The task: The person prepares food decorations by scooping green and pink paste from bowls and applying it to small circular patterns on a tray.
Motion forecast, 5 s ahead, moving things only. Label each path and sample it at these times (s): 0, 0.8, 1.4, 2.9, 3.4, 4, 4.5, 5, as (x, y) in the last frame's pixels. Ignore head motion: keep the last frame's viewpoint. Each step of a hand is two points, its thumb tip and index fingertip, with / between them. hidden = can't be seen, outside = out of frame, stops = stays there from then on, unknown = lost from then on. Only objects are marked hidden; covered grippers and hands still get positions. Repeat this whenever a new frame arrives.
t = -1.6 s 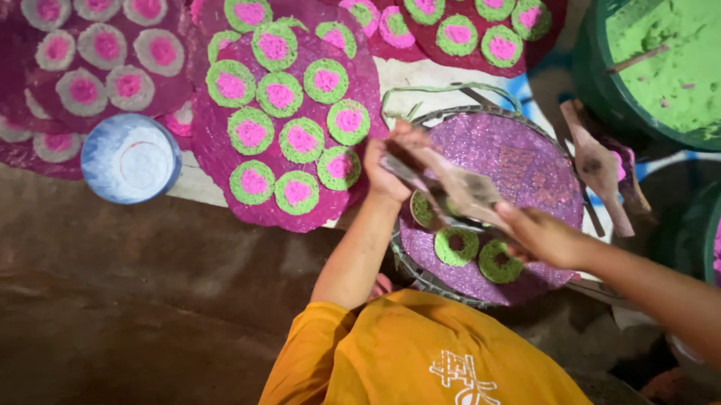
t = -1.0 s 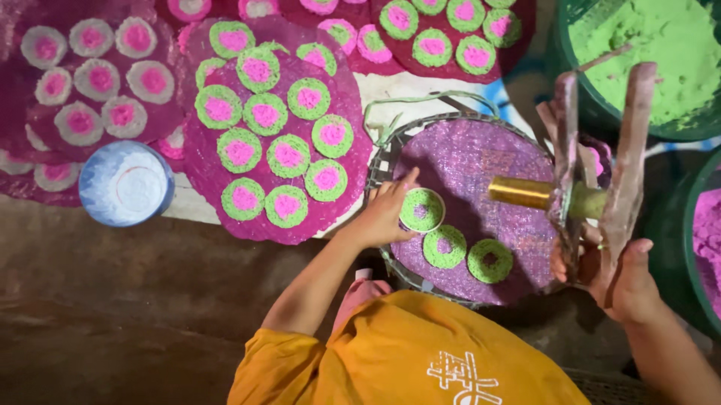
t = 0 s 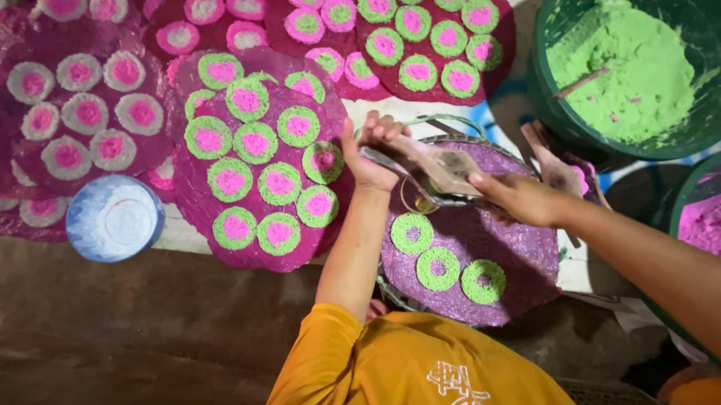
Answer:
wooden dough press with brass nozzle: (442, 173) (430, 163) (547, 162) (555, 340) (506, 246) (427, 191) (389, 217) (388, 218)
small ring mold: (420, 194) (420, 194) (421, 187) (448, 148) stops
long wooden spatula: (579, 83) (579, 83) (579, 83) (579, 83) (579, 83) (603, 84) (697, 2) (574, 36)
left hand: (345, 121)/(369, 131) (345, 111)/(358, 121) (435, 203)/(405, 154) (524, 323)/(545, 310) (450, 263)/(473, 237) (442, 214)/(442, 213) (403, 240)/(398, 228) (404, 240)/(399, 229)
right hand: (475, 175)/(493, 212) (451, 175)/(460, 185) (592, 191)/(559, 224) (669, 404)/(673, 381) (715, 256)/outside (589, 89)/(607, 92) outside/(653, 8) (584, 54)/(579, 48)

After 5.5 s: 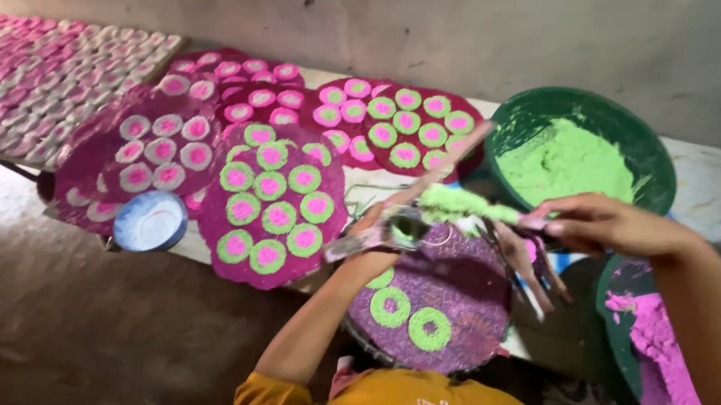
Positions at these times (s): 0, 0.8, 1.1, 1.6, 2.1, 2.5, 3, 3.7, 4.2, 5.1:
wooden dough press with brass nozzle: (403, 225) (357, 246) (351, 238) (348, 204) (360, 187) (439, 250) (369, 326) (517, 377) (542, 345) (509, 277)
small ring mold: (435, 231) (435, 231) (435, 231) (435, 231) (435, 231) (435, 231) (435, 231) (435, 231) (435, 231) (358, 275)
long wooden spatula: (507, 215) (476, 256) (484, 276) (420, 249) (550, 213) (637, 224) stops
round woven tray with purple mat: (428, 292) (428, 292) (428, 292) (428, 292) (428, 292) (428, 292) (428, 292) (410, 299) (398, 274) (402, 284)
left hand: (411, 231)/(403, 204) (358, 244)/(363, 227) (350, 236)/(353, 213) (356, 209)/(350, 158) (367, 211)/(363, 196) (406, 296)/(424, 283) (373, 345)/(383, 332) (379, 212)/(380, 203) (343, 195)/(348, 201) (347, 305)/(353, 288)
right hand: (547, 227)/(527, 221) (438, 268)/(423, 254) (434, 279)/(427, 265) (415, 270)/(411, 248) (536, 195)/(532, 171) (480, 226)/(498, 166) (383, 355)/(378, 311) outside/(485, 384) (481, 383)/(514, 356) (466, 331)/(478, 300)

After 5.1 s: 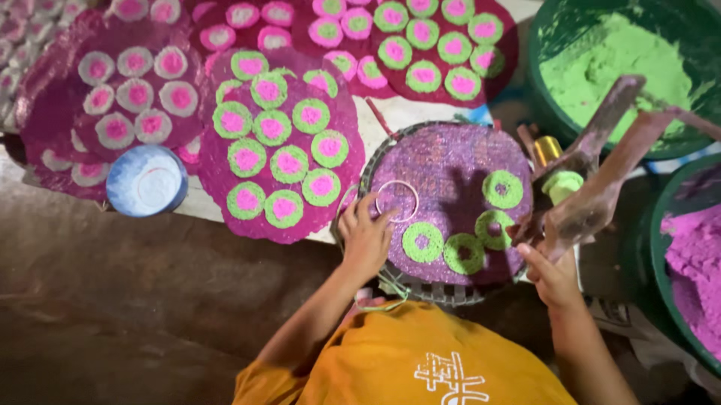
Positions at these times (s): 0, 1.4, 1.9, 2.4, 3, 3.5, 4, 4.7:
wooden dough press with brass nozzle: (575, 194) (407, 189) (414, 182) (452, 199) (539, 187) (455, 171) (411, 151) (410, 146)
small ring mold: (397, 201) (392, 204) (392, 204) (392, 204) (408, 175) stops
left hand: (389, 233)/(393, 215) (317, 148)/(335, 151) (336, 126)/(349, 137) (379, 159)/(394, 144) (411, 206)/(403, 145) (372, 111)/(417, 106) (329, 107)/(349, 119) (339, 102)/(350, 115)
right hand: (524, 251)/(535, 219) (435, 194)/(454, 231) (439, 190)/(454, 214) (501, 201)/(495, 236) (587, 218)/(516, 226) (501, 189)/(481, 223) (436, 155)/(456, 189) (435, 153)/(448, 175)

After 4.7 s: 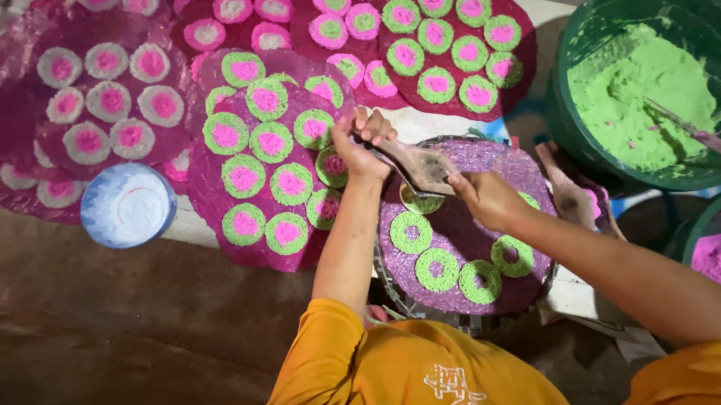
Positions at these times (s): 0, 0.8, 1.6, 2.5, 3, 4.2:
wooden dough press with brass nozzle: (424, 169) (603, 211) (595, 238) (554, 350) (534, 206) (552, 59)
small ring mold: (421, 195) (421, 190) (452, 229) (453, 205) stops
long wooden spatula: (687, 127) (687, 127) (687, 127) (687, 127) (685, 128) (617, 81)
left hand: (347, 118)/(360, 133) (429, 214)/(409, 161) (475, 264)/(478, 197) (490, 313)/(496, 302) (533, 246)/(531, 246) (573, 86)/(569, 89)
right hand: (451, 178)/(461, 197) (639, 252)/(576, 251) (592, 284)/(571, 288) outside outside (632, 83)/(621, 78)

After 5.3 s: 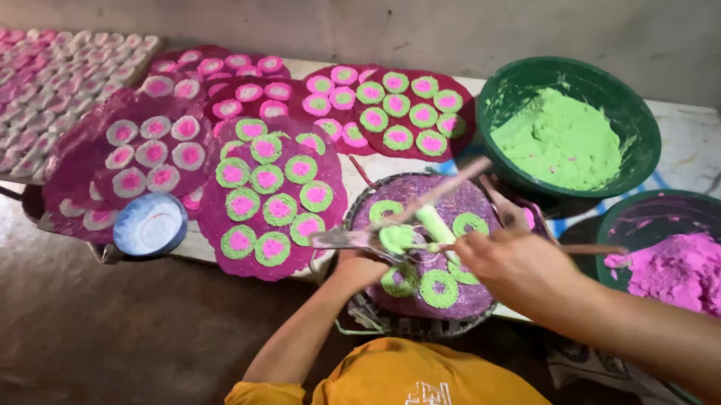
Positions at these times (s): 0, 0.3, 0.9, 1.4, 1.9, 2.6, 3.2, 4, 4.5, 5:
wooden dough press with brass nozzle: (397, 231) (378, 229) (363, 192) (397, 187) (440, 245) (421, 278) (455, 245) (441, 264) (447, 232) (438, 236)
long wooden spatula: (524, 249) (476, 243) (408, 241) (569, 149) stops
left hand: (400, 247)/(400, 223) (388, 238)/(385, 213) (370, 201)/(362, 163) (408, 210)/(399, 188) (433, 255)/(430, 245) (418, 296)/(429, 273) (429, 261)/(443, 240) (362, 191)/(409, 176) (372, 189)/(386, 187) (371, 195)/(384, 198)
right hand: (491, 265)/(471, 250) (423, 252)/(418, 241) (403, 253)/(403, 230) (573, 131)/(605, 95) (564, 159)/(570, 111) (448, 285)/(450, 266) (486, 291)/(458, 269) (493, 280)/(467, 311) (481, 240)/(488, 284) (467, 244)/(482, 277)

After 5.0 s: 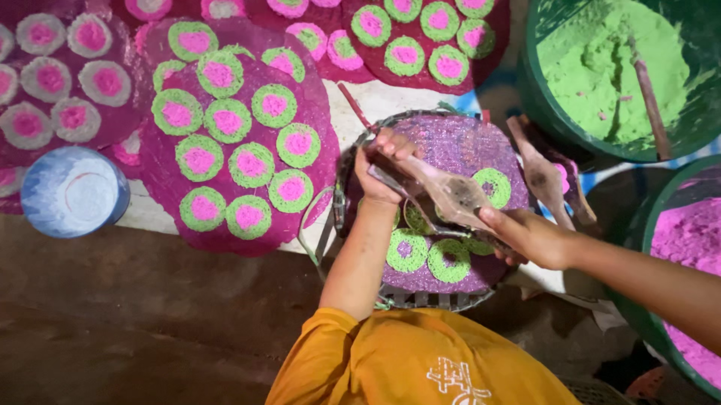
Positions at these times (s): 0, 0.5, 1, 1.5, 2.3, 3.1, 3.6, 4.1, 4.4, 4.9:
wooden dough press with brass nozzle: (448, 197) (437, 189) (510, 203) (593, 222) (535, 210) (458, 157) (450, 147) (542, 154) (584, 195) (594, 218)
small ring mold: (424, 214) (424, 214) (424, 214) (429, 205) (452, 179) (444, 177) (444, 177) (444, 172) (443, 174) (416, 135)
left hand: (362, 143)/(380, 147) (350, 121)/(371, 130) (429, 171)/(422, 156) (429, 230)/(420, 167) (484, 180)/(481, 153) (377, 106)/(392, 120) (369, 90)/(383, 105) (454, 164)/(421, 124) (450, 197)/(420, 136) (421, 143)/(390, 84)
right hand: (485, 210)/(492, 237) (466, 207)/(470, 227) (552, 224)/(538, 251) (638, 271)/(562, 243) (581, 244)/(531, 238) (490, 156)/(496, 145) (478, 164)/(481, 172) (587, 182)/(560, 215) (620, 240)/(557, 232) (620, 261)/(562, 251)

